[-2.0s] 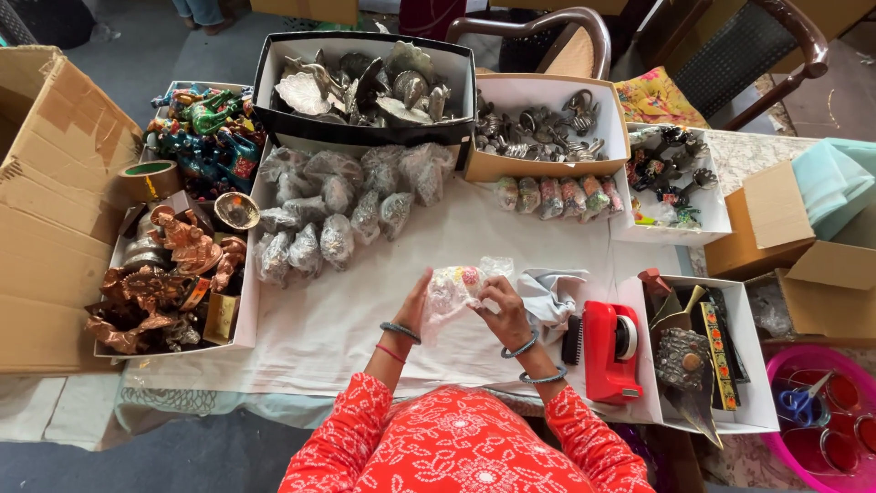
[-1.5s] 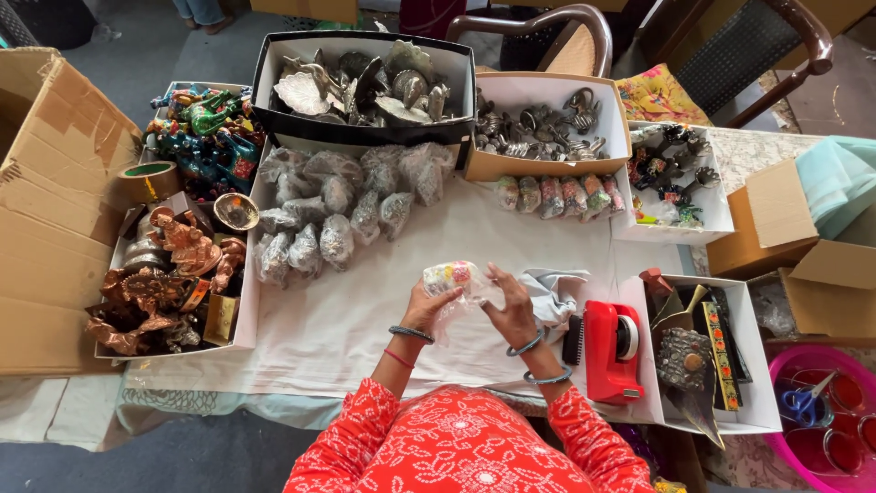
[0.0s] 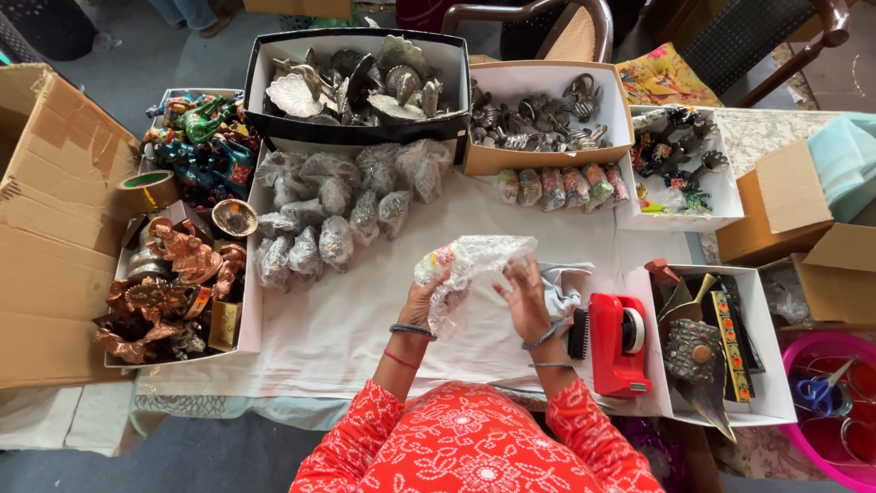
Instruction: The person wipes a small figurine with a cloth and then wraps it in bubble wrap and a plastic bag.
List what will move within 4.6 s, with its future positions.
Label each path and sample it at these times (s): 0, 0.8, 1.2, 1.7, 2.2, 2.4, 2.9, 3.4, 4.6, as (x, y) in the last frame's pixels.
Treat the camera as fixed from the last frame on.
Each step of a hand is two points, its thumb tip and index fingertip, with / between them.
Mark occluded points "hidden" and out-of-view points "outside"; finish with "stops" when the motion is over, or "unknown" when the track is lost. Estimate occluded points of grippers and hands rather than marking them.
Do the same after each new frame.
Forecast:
small white painted elephant figurine: (438, 263) (445, 283) (444, 276) (449, 275) (457, 275) (455, 272) (452, 270) (446, 271) (443, 270)
clear bubble wrap sheet: (474, 267) (461, 293) (469, 287) (471, 292) (452, 301) (456, 298) (451, 299) (452, 284) (446, 277)
left hand: (446, 271)/(452, 259) (459, 287)/(462, 269) (456, 283)/(458, 267) (457, 286)/(466, 273) (441, 286)/(462, 274) (433, 274)/(467, 269) (438, 280)/(464, 270) (441, 279)/(454, 269) (447, 278)/(449, 267)
right hand: (508, 272)/(522, 248) (511, 260)/(459, 255) (508, 284)/(495, 276) (474, 321)/(472, 303) (448, 343)/(441, 319) (449, 337)/(443, 317) (456, 335)/(446, 315) (469, 316)/(453, 301) (454, 303)/(466, 282)

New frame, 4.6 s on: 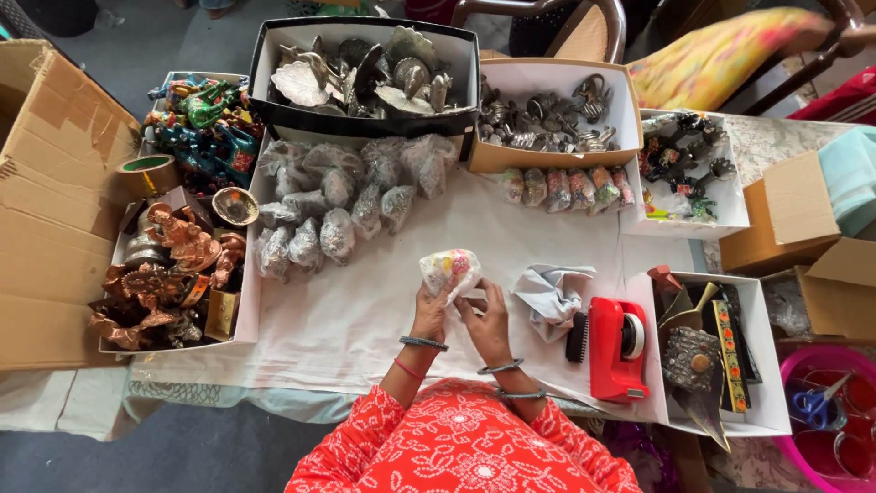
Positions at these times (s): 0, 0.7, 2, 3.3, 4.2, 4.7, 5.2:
small white painted elephant figurine: (449, 268) (468, 272) (481, 282) (473, 300) (464, 294) (466, 299) (473, 295)
clear bubble wrap sheet: (452, 275) (467, 278) (477, 260) (469, 272) (474, 280) (483, 286) (495, 285)
left hand: (453, 277)/(455, 265) (465, 286)/(466, 273) (482, 309)/(475, 295) (456, 294)/(461, 297) (467, 304)/(462, 285) (474, 312)/(470, 291) (485, 310)/(470, 281)
right hand: (458, 302)/(471, 282) (472, 300)/(481, 289) (506, 273)/(494, 270) (485, 284)/(457, 299) (468, 310)/(473, 291) (477, 297)/(478, 266) (494, 284)/(495, 272)

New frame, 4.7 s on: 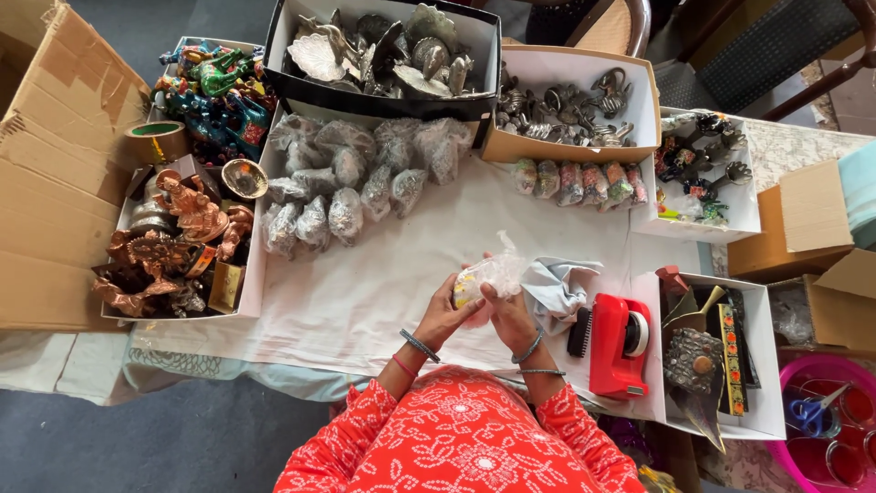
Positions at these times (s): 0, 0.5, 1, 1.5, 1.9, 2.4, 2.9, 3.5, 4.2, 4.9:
small white painted elephant figurine: (474, 288) (480, 284) (479, 293) (469, 287) (466, 281) (475, 276) (473, 283) (475, 284) (470, 247) (467, 251)
clear bubble wrap sheet: (491, 275) (503, 275) (479, 291) (467, 287) (462, 280) (471, 277) (471, 282) (480, 275) (483, 246) (476, 257)
left hand: (481, 301)/(477, 280) (492, 300)/(478, 269) (482, 296)/(484, 276) (448, 280)/(479, 276) (452, 272)/(472, 269) (458, 272)/(482, 264) (435, 264)/(485, 264) (466, 279)/(485, 270) (478, 265)/(480, 243) (468, 266)/(456, 243)
right hand: (486, 286)/(488, 255) (502, 274)/(504, 261) (483, 295)/(485, 267) (470, 304)/(481, 268) (488, 306)/(504, 262) (474, 293)/(495, 256) (482, 301)/(495, 276) (495, 294)/(505, 284) (491, 250)/(494, 244) (514, 263)/(542, 250)

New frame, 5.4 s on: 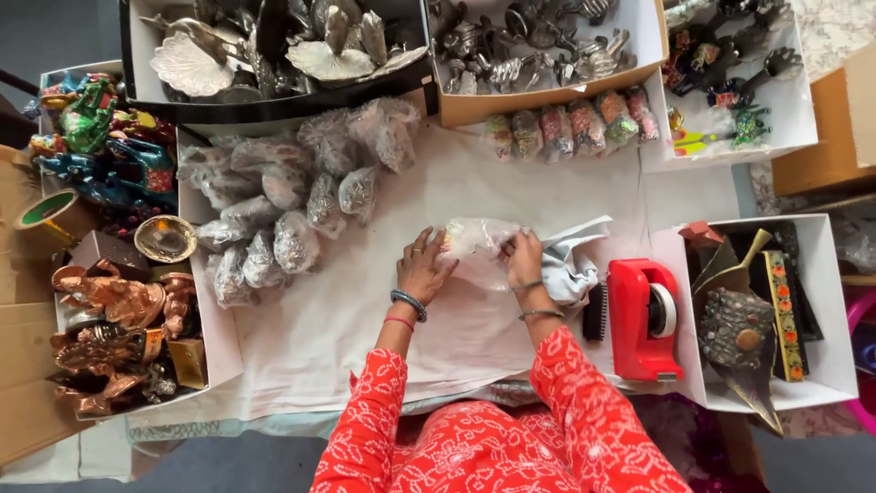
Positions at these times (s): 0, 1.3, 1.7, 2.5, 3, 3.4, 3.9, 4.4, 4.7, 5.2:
small white painted elephant figurine: (465, 240) (464, 250) (455, 254) (467, 256) (461, 259) (463, 247) (455, 260) (456, 256) (447, 255) (447, 255)
clear bubble wrap sheet: (478, 246) (447, 269) (438, 267) (457, 270) (478, 260) (473, 259) (483, 263) (454, 268) (461, 261) (488, 250)
left hand: (453, 261)/(442, 229) (443, 303)/(443, 305) (418, 299)/(414, 297) (458, 324)/(451, 288) (495, 335)/(498, 332) (454, 318)/(452, 297) (481, 327)/(484, 317) (480, 326)/(487, 311) stops
right hand: (513, 233)/(511, 223) (467, 263)/(473, 236) (492, 270)/(495, 248) (495, 263)/(497, 245) (469, 281)/(456, 242) (474, 253)/(469, 233) (466, 276)/(462, 236) (471, 272)/(469, 238) (477, 251)/(477, 222) (525, 225)/(569, 204)

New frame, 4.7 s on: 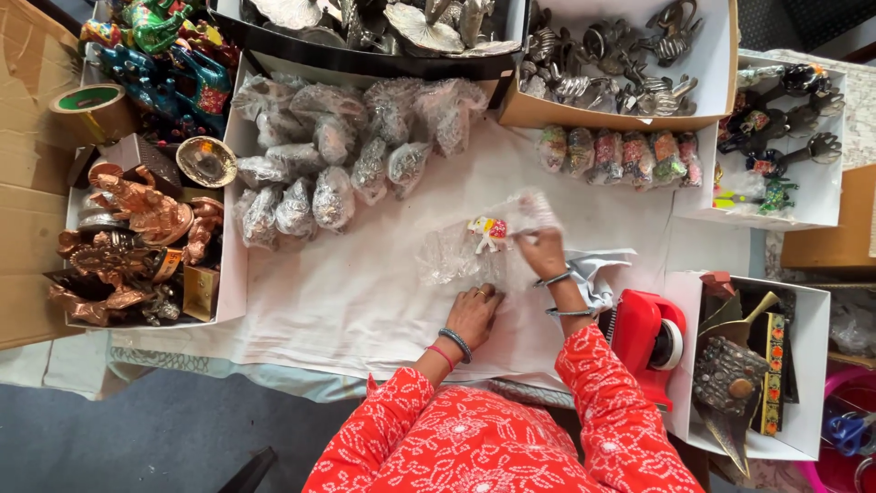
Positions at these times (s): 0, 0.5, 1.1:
clear bubble wrap sheet: (487, 245) (517, 241) (520, 251)
right hand: (506, 240)/(513, 211) (558, 225)/(608, 215) (602, 235)/(621, 217)

